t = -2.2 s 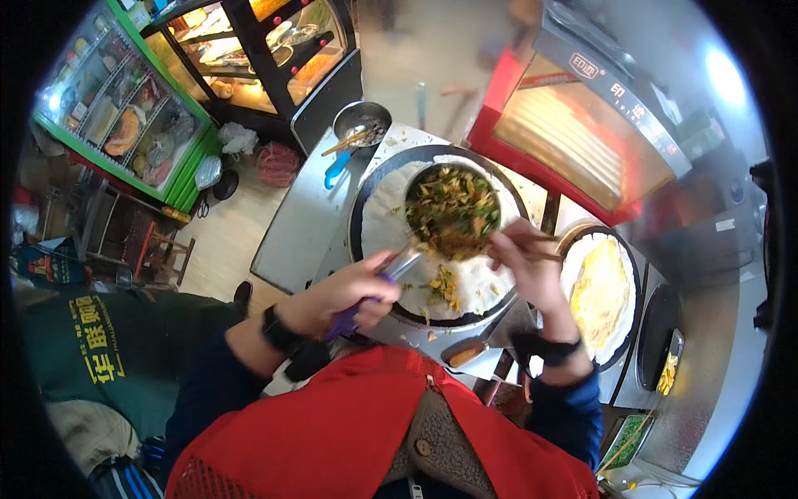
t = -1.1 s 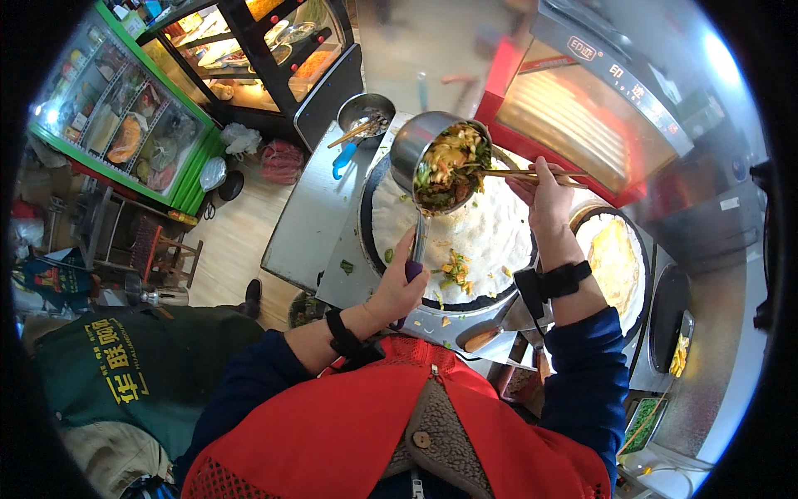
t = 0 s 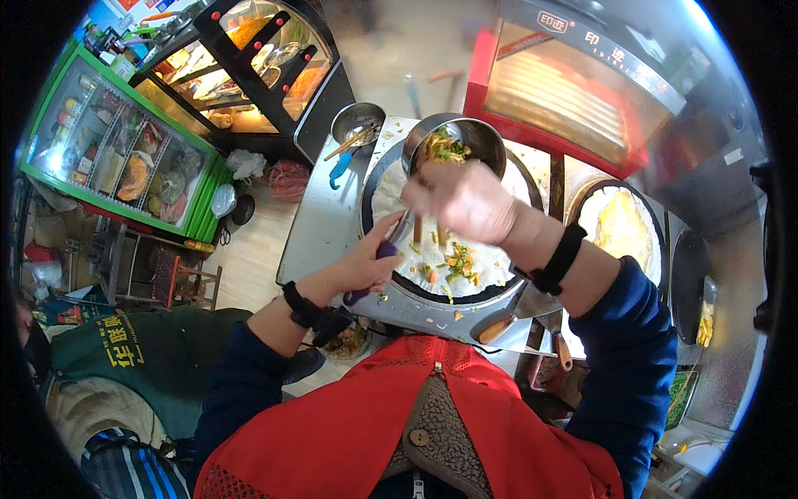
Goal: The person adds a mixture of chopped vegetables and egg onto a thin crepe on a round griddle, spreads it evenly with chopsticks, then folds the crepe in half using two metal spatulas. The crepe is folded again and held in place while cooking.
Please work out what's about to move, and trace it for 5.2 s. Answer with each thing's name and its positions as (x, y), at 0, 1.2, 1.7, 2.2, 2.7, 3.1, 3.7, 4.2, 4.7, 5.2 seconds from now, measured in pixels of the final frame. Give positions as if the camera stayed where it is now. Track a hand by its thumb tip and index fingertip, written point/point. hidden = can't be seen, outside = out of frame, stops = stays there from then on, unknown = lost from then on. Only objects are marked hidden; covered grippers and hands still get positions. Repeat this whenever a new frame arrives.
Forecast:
steel saucepan with purple handle: (454, 150) (434, 155) (437, 150) (464, 155) (439, 150) (440, 145) (447, 154) (456, 131) (459, 132) (352, 139)
pair of long wooden chopsticks: (430, 227) (543, 177) (523, 215) (516, 201) (515, 211) (508, 194) (507, 204) (534, 204) (526, 198) (536, 254)
chopped vegetable and egg mixture: (445, 156) (465, 221) (454, 206) stops
left hand: (399, 264)/(404, 218) (410, 274)/(399, 230) (408, 271)/(400, 221) (429, 281)/(421, 235) (417, 276)/(406, 225) (412, 270)/(403, 219) (412, 277)/(406, 228) (420, 263)/(413, 217) (425, 259)/(417, 215) (350, 250)/(338, 208)
right hand: (431, 203)/(425, 193) (543, 163)/(544, 168) (536, 200)/(534, 208) (514, 187)/(517, 195) (530, 189)/(528, 196) (521, 177)/(521, 186) (529, 212)/(526, 214) (563, 203)/(562, 210) (558, 203)/(556, 212) (561, 245)/(554, 249)

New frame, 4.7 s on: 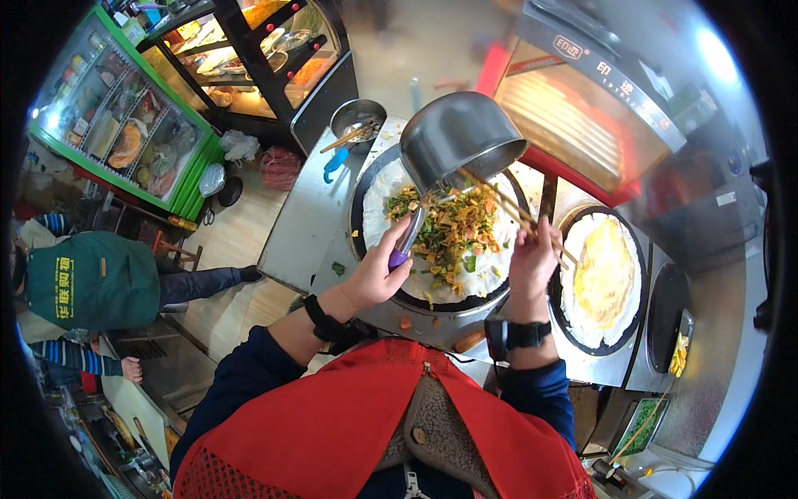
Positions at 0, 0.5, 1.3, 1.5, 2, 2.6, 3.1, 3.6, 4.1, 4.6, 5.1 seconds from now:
steel saucepan with purple handle: (460, 141) (354, 132) (275, 219) (287, 222) (292, 224) (307, 221) stops
pair of long wooden chopsticks: (517, 215) (520, 269) (459, 313) (458, 313) (483, 286) (384, 265) (453, 270) (408, 244) (443, 266) (515, 288) (503, 222)
chopped vegetable and egg mixture: (454, 227) (454, 227) (454, 227) (454, 227) (454, 227) (454, 227) (454, 227) (454, 227) (454, 227) (454, 227) (430, 215)
left hand: (410, 262)/(408, 218) (336, 245)/(330, 201) (280, 284)/(276, 263) (287, 286)/(284, 265) (290, 285)/(288, 266) (288, 280)/(296, 264) (279, 268)/(292, 265) (270, 274)/(288, 274) (273, 319)/(275, 319) (297, 337)/(295, 335) (303, 341)/(299, 337)
right hand: (548, 223)/(545, 231) (546, 264)/(539, 267) (470, 302)/(469, 306) (470, 303)/(468, 307) (505, 274)/(495, 279) (391, 252)/(390, 258) (471, 261)/(466, 260) (422, 233)/(418, 236) (460, 257)/(456, 258) (541, 277)/(531, 283) (514, 211)/(507, 213)

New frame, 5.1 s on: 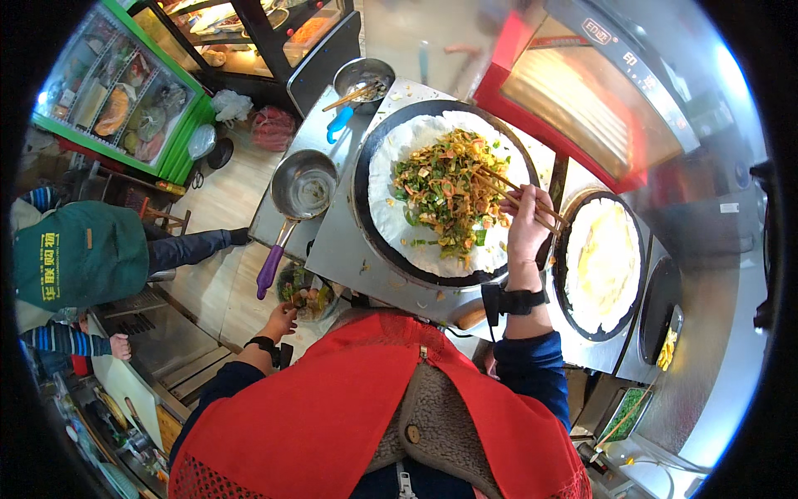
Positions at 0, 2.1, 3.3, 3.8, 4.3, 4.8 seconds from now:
pair of long wooden chopsticks: (517, 197) (516, 242) (540, 227) (548, 225) (545, 257) (524, 189)
left hand: (296, 309)/(291, 305) (288, 315)/(283, 310) (302, 312)/(297, 306) (306, 319)/(302, 313) (312, 307)/(309, 301) (302, 309)/(296, 302)
right hand: (530, 187)/(521, 189) (539, 235)/(528, 238) (567, 231)/(558, 229) (569, 229)/(560, 226) (570, 262)/(560, 260) (546, 189)/(536, 188)

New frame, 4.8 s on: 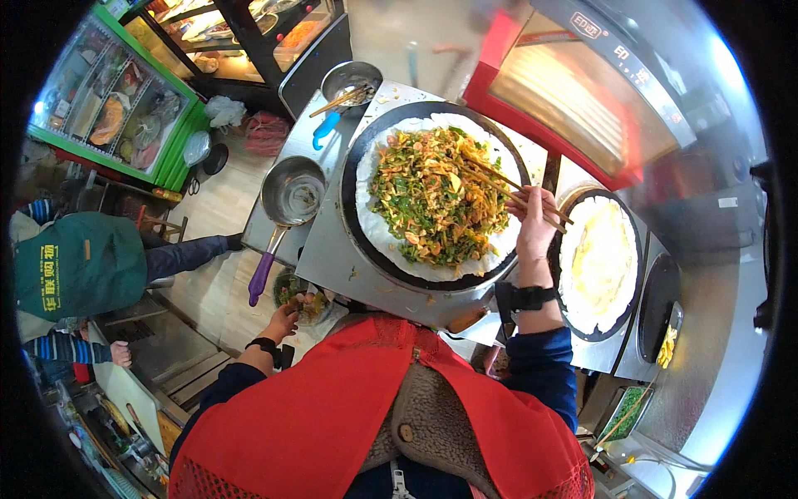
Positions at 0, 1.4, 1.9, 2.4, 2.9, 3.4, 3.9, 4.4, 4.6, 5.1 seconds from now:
pair of long wooden chopsticks: (514, 190) (543, 250) (503, 235) (496, 174) (463, 197) (474, 232) (497, 254) (502, 212) (520, 205) (541, 266)
right hand: (536, 189)/(526, 189) (568, 259)/(559, 254) (523, 233)/(513, 234) (513, 170)/(505, 174) (488, 194)/(479, 198) (490, 225)/(480, 226) (527, 248)/(516, 249) (521, 201)/(512, 202) (553, 210)/(542, 208) (567, 270)/(557, 269)

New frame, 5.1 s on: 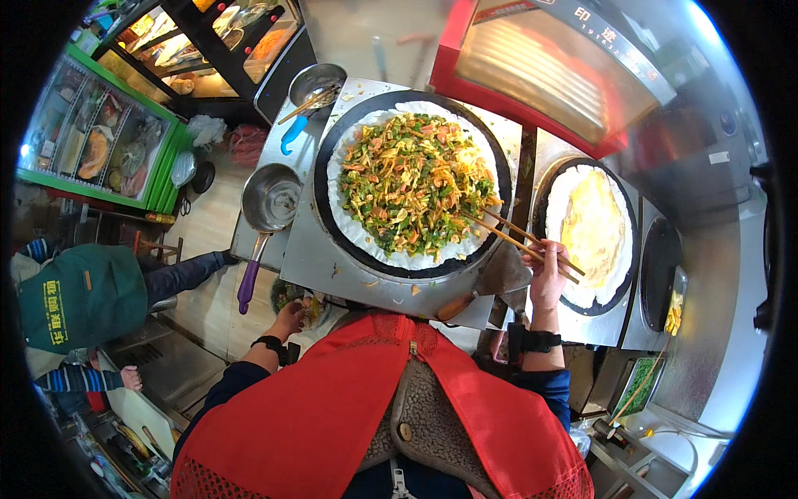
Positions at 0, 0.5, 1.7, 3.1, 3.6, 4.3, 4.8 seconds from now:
pair of long wooden chopsticks: (526, 243) (507, 192) (434, 155) (496, 202) (510, 196) (495, 183) (514, 200)
right hand: (554, 244)/(544, 244) (530, 190)/(521, 191) (461, 149)/(452, 152) (522, 198)/(514, 200) (541, 198)/(530, 199) (525, 180)/(514, 181) (542, 202)/(533, 200)

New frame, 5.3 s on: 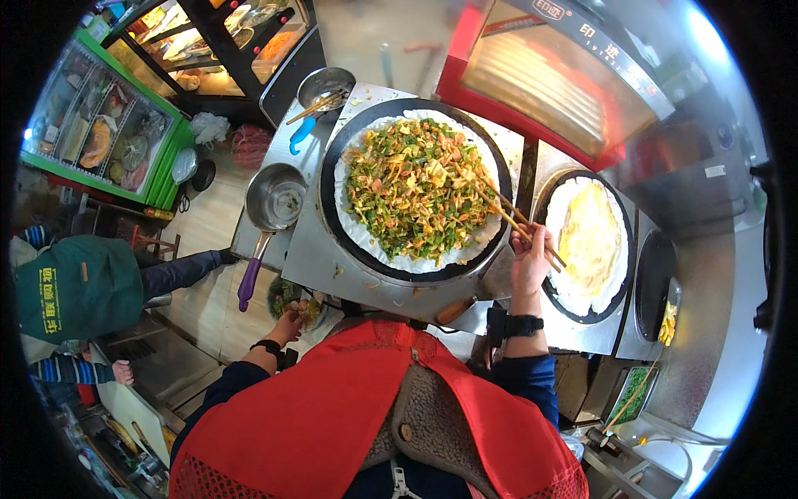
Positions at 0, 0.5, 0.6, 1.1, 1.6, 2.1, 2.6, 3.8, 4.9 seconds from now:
pair of long wooden chopsticks: (519, 223) (520, 248) (530, 243) (289, 215) (279, 225) stops
metal spatula with wooden handle: (475, 298) (475, 298) (475, 298) (475, 298) (475, 298) (480, 301) (383, 308) (479, 307) (470, 306)
metal spatula with wooden handle: hidden (511, 315) (511, 315) (509, 304) (508, 293) (524, 315) (525, 286) (524, 309) (520, 316)
thin crepe coated with egg: (586, 246) (586, 246) (586, 246) (586, 246) (586, 246) (586, 246) (586, 246) (586, 246) (622, 226)
left hand: (303, 319)/(301, 312) (302, 315)/(300, 310) (302, 314)/(301, 309) (283, 345)/(280, 340) (315, 339)/(319, 331) (456, 312)/(458, 300) (375, 321)/(366, 305) (445, 319)/(466, 310) (394, 311)/(404, 288)
right hand: (542, 228)/(533, 226) (551, 253)/(542, 251) (560, 249)/(551, 247) (291, 204)/(295, 207) (500, 305)/(509, 290) (526, 327)/(531, 316) (541, 292)/(541, 279) (520, 326)/(527, 316) (644, 195)/(644, 201)

